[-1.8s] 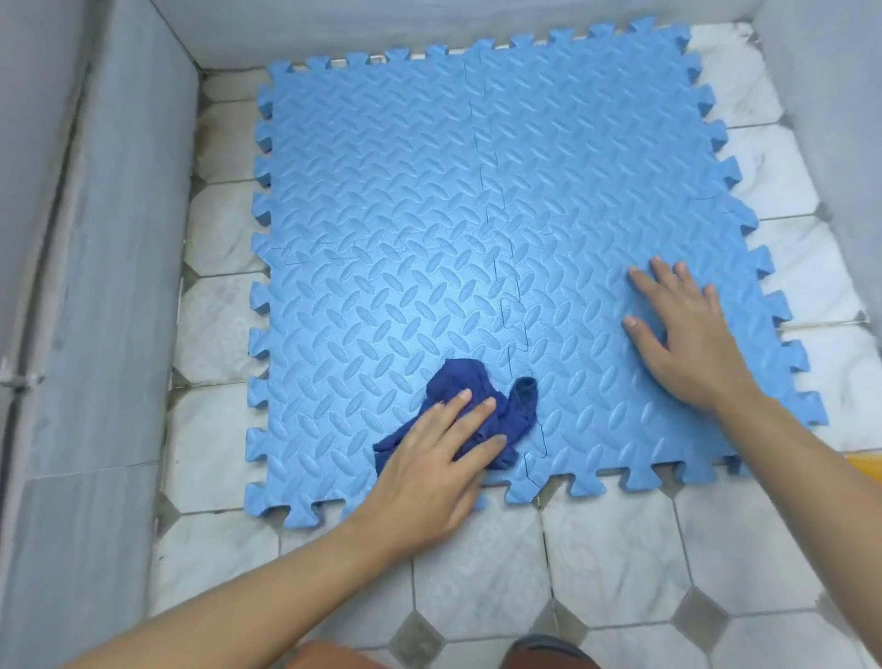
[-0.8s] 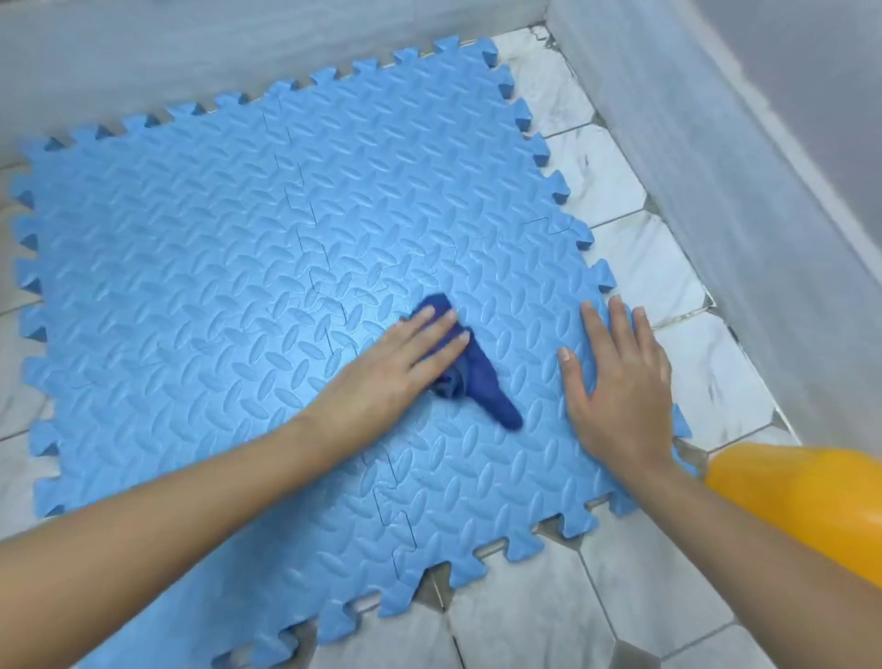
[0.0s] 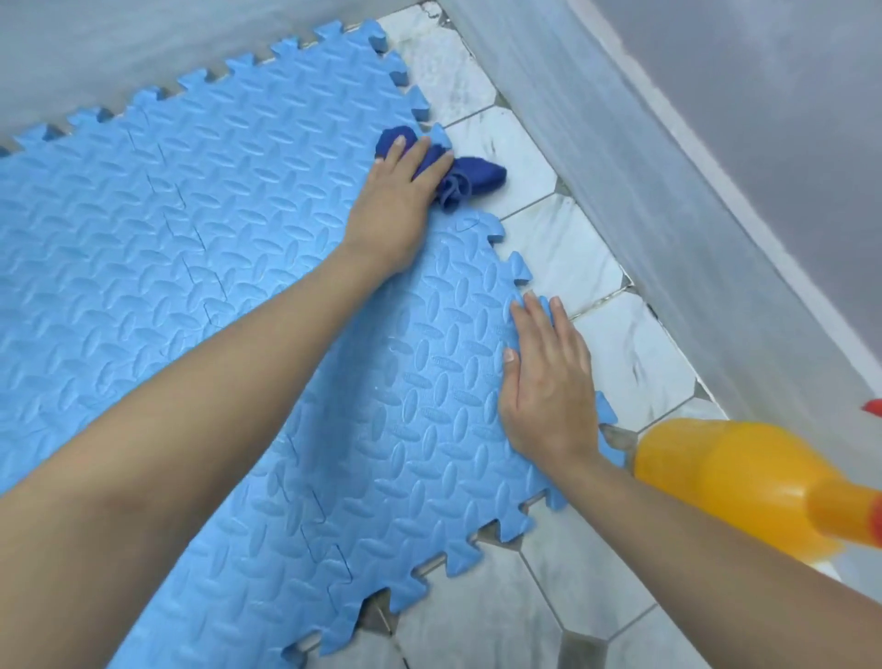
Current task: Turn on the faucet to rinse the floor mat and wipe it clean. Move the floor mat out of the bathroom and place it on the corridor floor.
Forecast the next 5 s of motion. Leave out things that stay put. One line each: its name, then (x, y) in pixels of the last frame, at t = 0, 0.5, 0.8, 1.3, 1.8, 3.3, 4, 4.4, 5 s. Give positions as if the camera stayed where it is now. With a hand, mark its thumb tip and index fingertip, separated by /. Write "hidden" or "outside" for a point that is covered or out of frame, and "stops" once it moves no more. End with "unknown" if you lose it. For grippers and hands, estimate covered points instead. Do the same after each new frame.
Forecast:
blue foam floor mat: (234, 317) (234, 317) (234, 317) (234, 317) (234, 317) (234, 317) (234, 317) (234, 317) (243, 373)
dark blue rag: (441, 168) (345, 432) (438, 348) (381, 399) (123, 545) (375, 493) (622, 621) stops
left hand: (413, 197)/(438, 153) (311, 485)/(354, 433) (436, 399)/(444, 354) (340, 453)/(375, 399) (44, 649)/(77, 563) (391, 512)/(362, 437) (547, 565)/(527, 474) (93, 492)/(30, 437) outside
right hand: (517, 351)/(522, 305) (520, 345)/(512, 304) (537, 333)/(512, 303) (541, 332)/(516, 300) (504, 390)/(515, 331) (628, 557)/(647, 458) (626, 619)/(677, 516) (436, 422)/(478, 323) (456, 268)/(502, 290)

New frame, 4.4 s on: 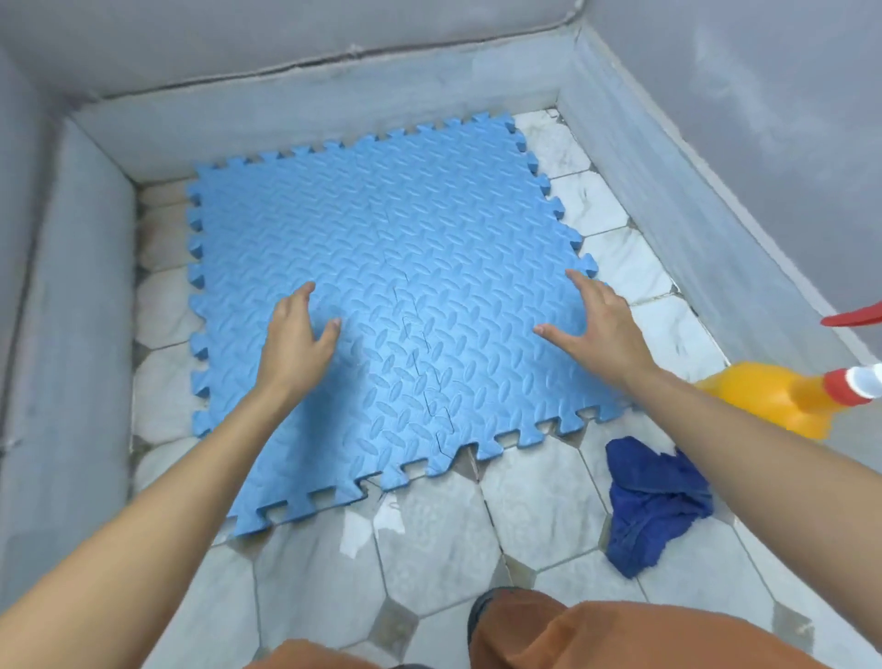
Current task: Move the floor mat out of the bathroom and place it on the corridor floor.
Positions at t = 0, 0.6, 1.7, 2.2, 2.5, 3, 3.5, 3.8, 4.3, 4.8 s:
blue foam floor mat: (395, 290) (402, 300) (346, 130) (340, 68) (338, 53) (355, 72) (367, 49) (421, 35) (434, 30) (344, 91)
left hand: (334, 320)/(308, 283) (219, 312)/(184, 345) (51, 112)/(21, 111) outside/(7, 34) outside/(2, 14) outside/(69, 18) outside/(83, 23) outside/(156, 18) outside/(177, 16) (84, 23)/(59, 52)
right hand: (538, 325)/(572, 274) (560, 244)/(582, 276) (566, 22)/(578, 71) outside outside outside outside outside outside outside

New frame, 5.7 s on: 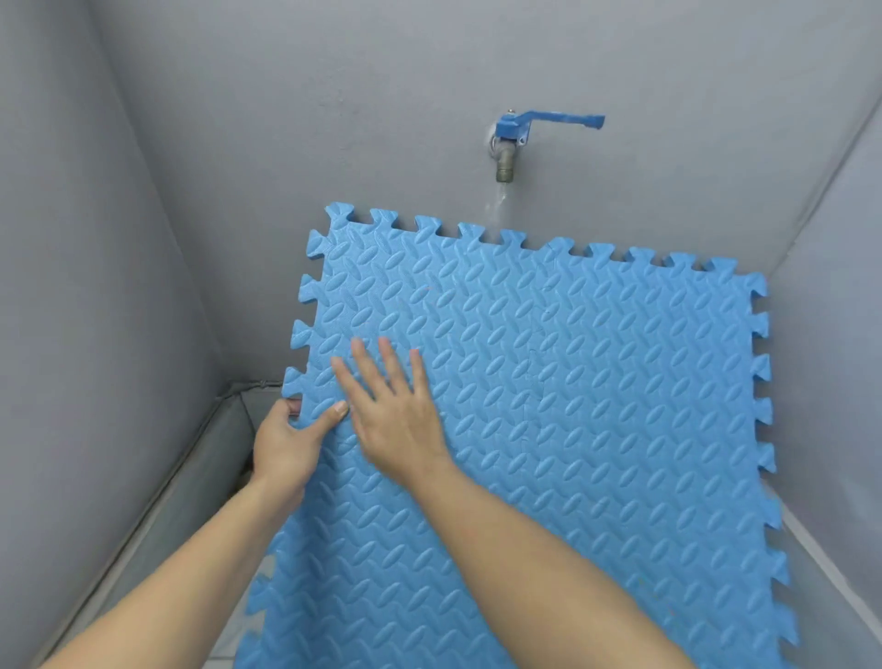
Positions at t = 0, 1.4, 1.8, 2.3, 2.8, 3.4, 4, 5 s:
blue foam floor mat: (531, 462) (535, 484) (497, 493) (452, 477) (442, 475) (440, 476) (450, 496) hidden
left hand: (346, 401)/(320, 402) (351, 405)/(320, 408) (320, 405)/(290, 410) (278, 413)/(246, 419) (259, 423)/(230, 431) (266, 422)/(238, 430) (280, 407)/(236, 414) unknown
right hand: (351, 403)/(352, 353) (517, 388)/(558, 360) (401, 586)/(388, 530) (454, 378)/(458, 327) (529, 124)/(566, 112) (570, 191)/(646, 150) (637, 418)/(648, 427) unknown

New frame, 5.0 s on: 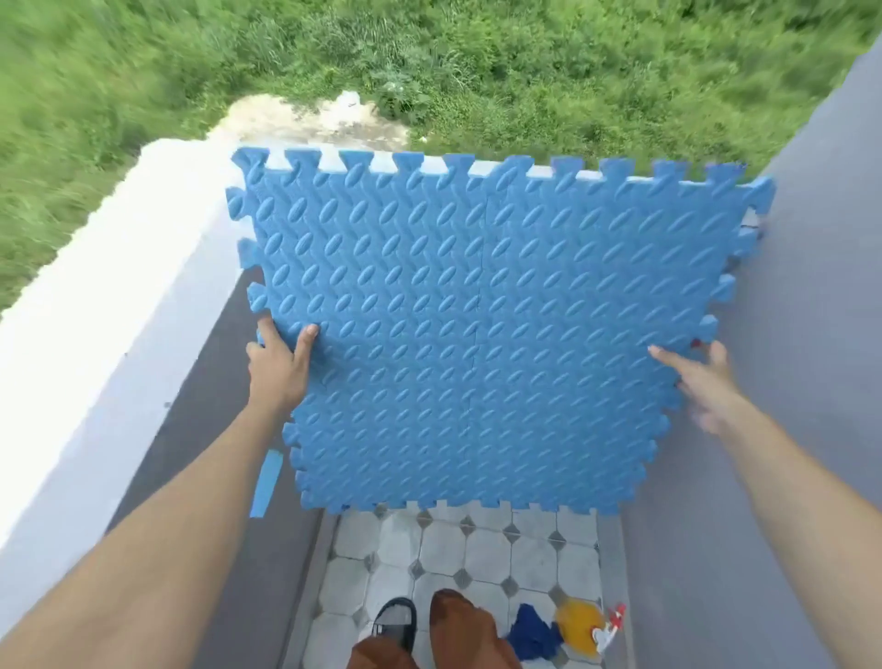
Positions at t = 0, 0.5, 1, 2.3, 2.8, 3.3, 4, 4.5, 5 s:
blue foam floor mat: (480, 345) (398, 342) (249, 469) outside outside outside outside stops
left hand: (313, 323)/(276, 321) (151, 426)/(25, 415) outside unknown
right hand: (647, 349)/(681, 344) (595, 315)/(638, 303) (325, 460)/(368, 401) unknown

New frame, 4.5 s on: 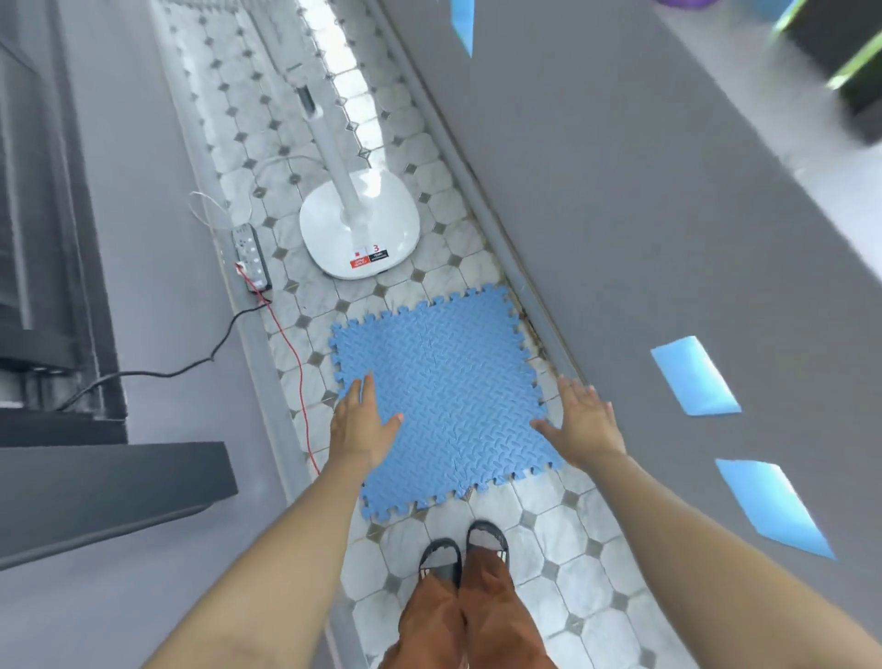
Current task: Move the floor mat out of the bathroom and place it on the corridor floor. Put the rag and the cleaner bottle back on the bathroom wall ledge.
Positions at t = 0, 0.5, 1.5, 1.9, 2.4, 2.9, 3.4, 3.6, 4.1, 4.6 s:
left hand: (399, 410)/(364, 373) (462, 418)/(449, 377) outside outside outside outside outside outside unknown
right hand: (534, 415)/(564, 373) (680, 565)/(742, 521) outside outside outside outside outside unknown

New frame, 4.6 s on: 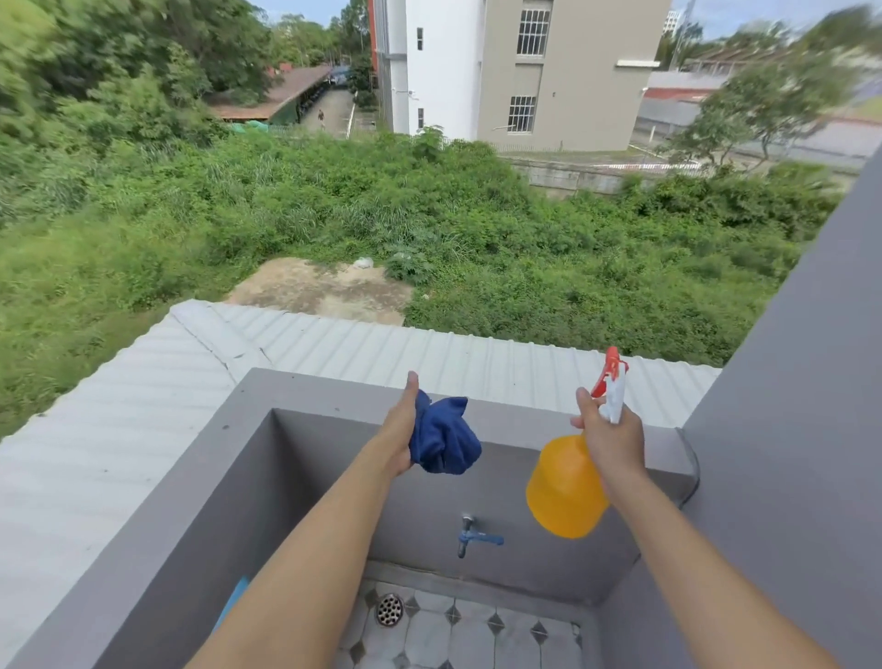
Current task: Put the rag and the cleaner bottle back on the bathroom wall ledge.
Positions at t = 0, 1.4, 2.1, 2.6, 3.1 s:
dark blue rag: (442, 433) (464, 402) (464, 393) (454, 406) (454, 409)
orange spray bottle: (572, 477) (528, 379) (530, 384) (533, 393) (535, 394)
left hand: (428, 382)/(449, 410) (468, 389)/(461, 390) (442, 357)/(444, 370) (460, 410)/(457, 392) (461, 411)/(463, 392)
right hand: (582, 389)/(579, 405) (543, 337)/(543, 348) (542, 340)/(544, 353) (535, 365)/(553, 368) (532, 365)/(554, 365)

